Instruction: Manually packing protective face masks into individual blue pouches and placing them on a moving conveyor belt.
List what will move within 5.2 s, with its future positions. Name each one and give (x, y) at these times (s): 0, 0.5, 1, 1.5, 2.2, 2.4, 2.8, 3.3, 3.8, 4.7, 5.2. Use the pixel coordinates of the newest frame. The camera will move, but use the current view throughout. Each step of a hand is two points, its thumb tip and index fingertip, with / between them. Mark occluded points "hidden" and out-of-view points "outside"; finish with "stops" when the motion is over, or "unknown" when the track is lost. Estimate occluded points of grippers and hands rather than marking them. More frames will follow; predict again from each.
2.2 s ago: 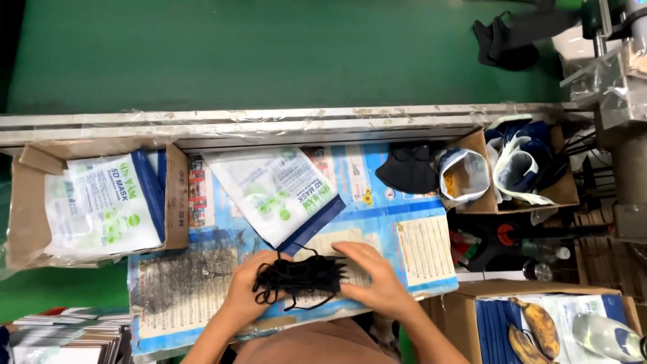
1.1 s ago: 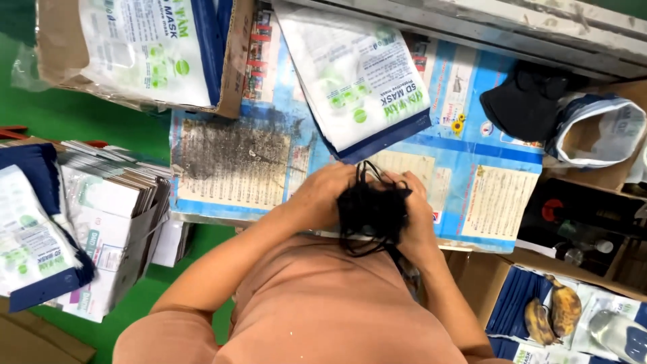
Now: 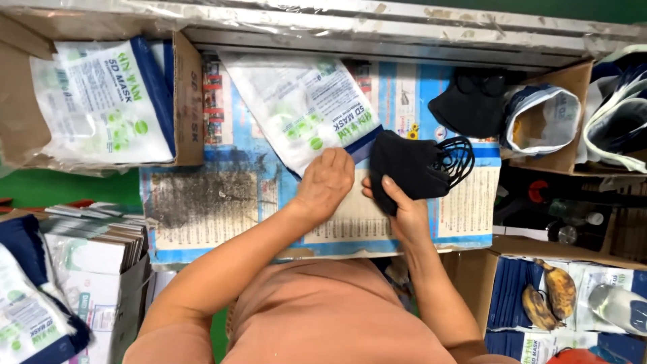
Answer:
stack of black face masks: (409, 170) (398, 170) (381, 182) (375, 215) hidden hidden hidden hidden hidden hidden hidden
white and blue mask pouch: (308, 113) (313, 114) (315, 119) (319, 156) (352, 218) (353, 218) (365, 237) (361, 223) (311, 277) hidden hidden
left hand: (340, 174)/(343, 163) (338, 162)/(344, 149) (340, 164)/(335, 160) (356, 217)/(358, 200) (377, 239)/(371, 200) (374, 232)/(372, 223) (377, 237)/(376, 229) (355, 205)/(347, 202) (357, 236)/(350, 230) (337, 176)/(338, 178) (353, 197)/(354, 195)
right hand: (386, 177)/(379, 169) (374, 180)/(379, 159) (349, 187)/(348, 185) (362, 213)/(362, 197) (374, 253)/(365, 230) (405, 232)/(406, 209) (383, 237)/(386, 236) (383, 241)/(382, 234) (385, 248)/(385, 240) (432, 133)/(434, 121) outside

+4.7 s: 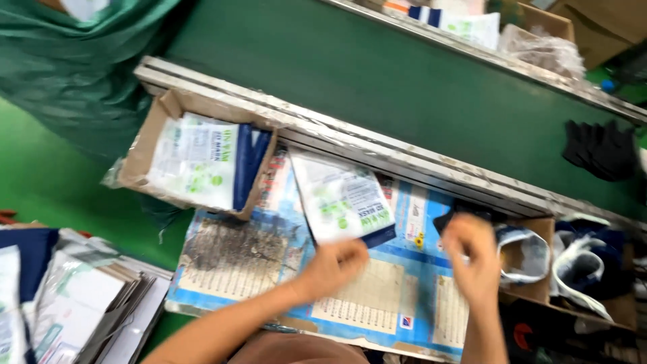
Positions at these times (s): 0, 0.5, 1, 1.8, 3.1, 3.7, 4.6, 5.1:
stack of black face masks: (602, 149) (602, 149) (602, 149) (602, 149) (454, 225) (451, 269) (466, 269) (438, 297)
left hand: (364, 261)/(364, 263) (371, 285)/(372, 282) (374, 282)/(375, 278) (372, 280)/(373, 276) (378, 275)/(378, 264) (351, 319)/(365, 285) (325, 267)/(372, 298) (356, 318)/(378, 300)
right hand: (448, 239)/(451, 231) (449, 123)/(474, 106) (446, 125)/(467, 111) (442, 129)/(461, 111) (406, 295)/(413, 258) (400, 341)/(399, 307) (398, 325)/(396, 301) (383, 319)/(382, 294)

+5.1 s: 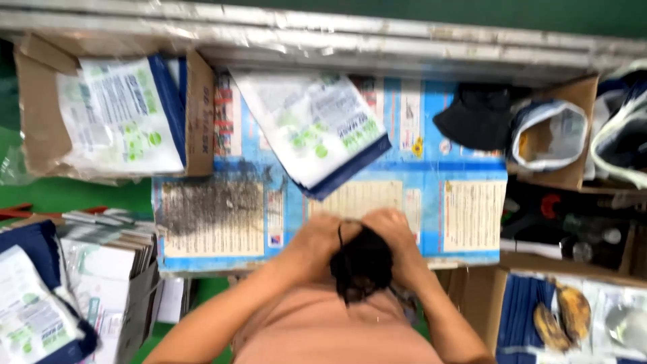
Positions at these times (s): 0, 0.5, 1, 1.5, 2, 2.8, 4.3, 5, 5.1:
stack of black face masks: (361, 261) (403, 212) (426, 180) (409, 182) (421, 211) hidden hidden hidden hidden
white and blue mask pouch: (318, 129) (318, 129) (319, 125) (333, 139) (342, 165) (368, 244) (373, 248) (373, 248) (381, 247)
left hand: (339, 246)/(359, 226) (345, 193)/(352, 173) (342, 170)/(343, 162) (360, 164)/(358, 158) (377, 217)/(364, 206) (396, 288)/(387, 268) (363, 229)/(355, 227) (354, 212)/(348, 209) (356, 203)/(361, 199)
right hand: (367, 243)/(362, 219) (379, 227)/(383, 195) (401, 188)/(396, 177) (384, 192)/(385, 180) (388, 210)/(387, 195) (393, 272)/(386, 232) (387, 247)/(387, 235) (431, 239)/(426, 231) (437, 236)/(429, 235)

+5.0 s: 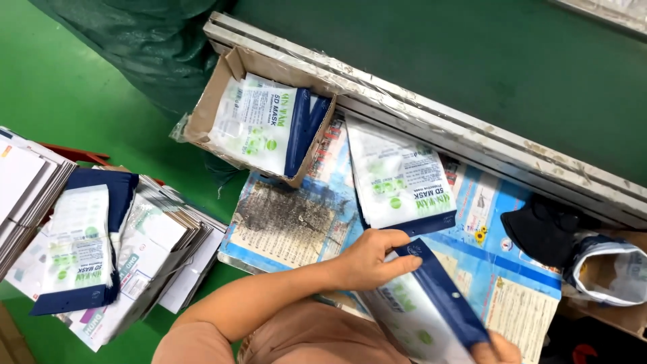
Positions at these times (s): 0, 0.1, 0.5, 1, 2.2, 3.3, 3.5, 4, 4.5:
stack of black face masks: hidden hidden hidden outside outside (409, 219) (395, 240) (387, 250) (445, 293)
left hand: (415, 263)/(407, 260) (419, 256)/(421, 256) (300, 67)/(312, 64) (377, 223)/(378, 219) (362, 238)/(359, 233) (377, 234)/(377, 222) (371, 264)/(374, 218) (365, 256)/(377, 244) (333, 203)/(379, 249)
right hand: (465, 327)/(461, 318) (475, 325)/(466, 321) (457, 301)/(449, 309) (498, 99)/(523, 86) (578, 95)/outside (420, 262)/(425, 246) (408, 273)/(416, 236) (388, 276)/(402, 237) (430, 322)/(430, 275)

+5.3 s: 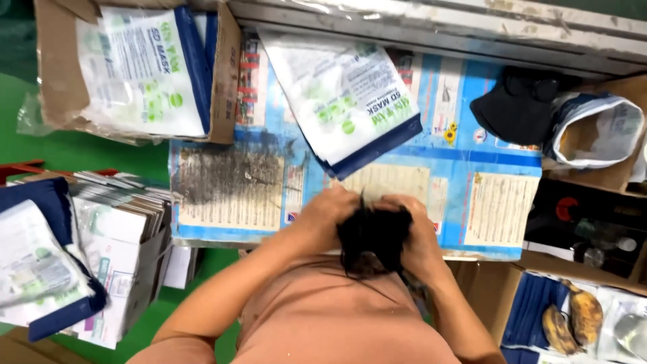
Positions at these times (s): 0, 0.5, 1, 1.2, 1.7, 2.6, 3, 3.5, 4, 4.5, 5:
stack of black face masks: (374, 235) (372, 253) (437, 167) (425, 167) (422, 166) (422, 199) (405, 231) hidden hidden hidden hidden
white and blue mask pouch: (347, 103) (347, 103) (338, 99) (333, 94) (339, 99) (345, 145) (352, 197) (394, 251) (384, 247) (382, 262) (368, 261)
left hand: (350, 230)/(356, 215) (365, 259)/(382, 230) (355, 161)/(362, 145) (360, 160)/(360, 143) (362, 152)/(365, 146) (376, 186)/(365, 168) (384, 243)/(386, 228) (394, 239)/(401, 202) (382, 231)/(380, 225) (369, 232)/(359, 232) (364, 197)/(361, 186)
right hand: (381, 228)/(381, 204) (375, 243)/(368, 207) (412, 177)/(401, 171) (402, 175)/(397, 166) (397, 175)/(400, 155) (382, 191)/(383, 183) (389, 237)/(388, 205) (380, 243)/(375, 235) (388, 231)/(387, 226) (389, 246)/(388, 243) (460, 235)/(447, 242)

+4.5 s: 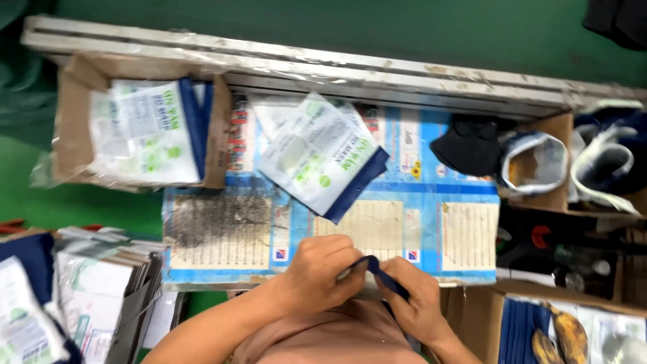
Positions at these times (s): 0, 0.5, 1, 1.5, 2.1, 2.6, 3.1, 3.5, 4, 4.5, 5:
stack of black face masks: (617, 20) (617, 20) (617, 20) (617, 20) (617, 20) outside (423, 40) (353, 198) (424, 283) (358, 260) (362, 287)
white and blue mask pouch: (322, 157) (322, 157) (322, 157) (318, 159) (316, 156) (318, 152) (332, 134) (329, 173) stops
left hand: (363, 265)/(353, 265) (356, 234)/(352, 226) (301, 173)/(292, 156) (326, 206)/(313, 171) (327, 201)/(310, 164) (327, 196)/(310, 161) (332, 180)/(316, 143) (337, 217)/(332, 201) (328, 260)/(340, 223) (331, 273)/(340, 241) (348, 281)/(359, 251)
right hand: (383, 281)/(382, 278) (448, 269)/(438, 276) (394, 238)/(394, 240) (416, 41)/(446, 18) (418, 35)/(444, 4) outside (440, 87)/(445, 63) (363, 235)/(363, 199) (384, 280)/(383, 255) (375, 267)/(371, 231) (366, 277)/(361, 248)

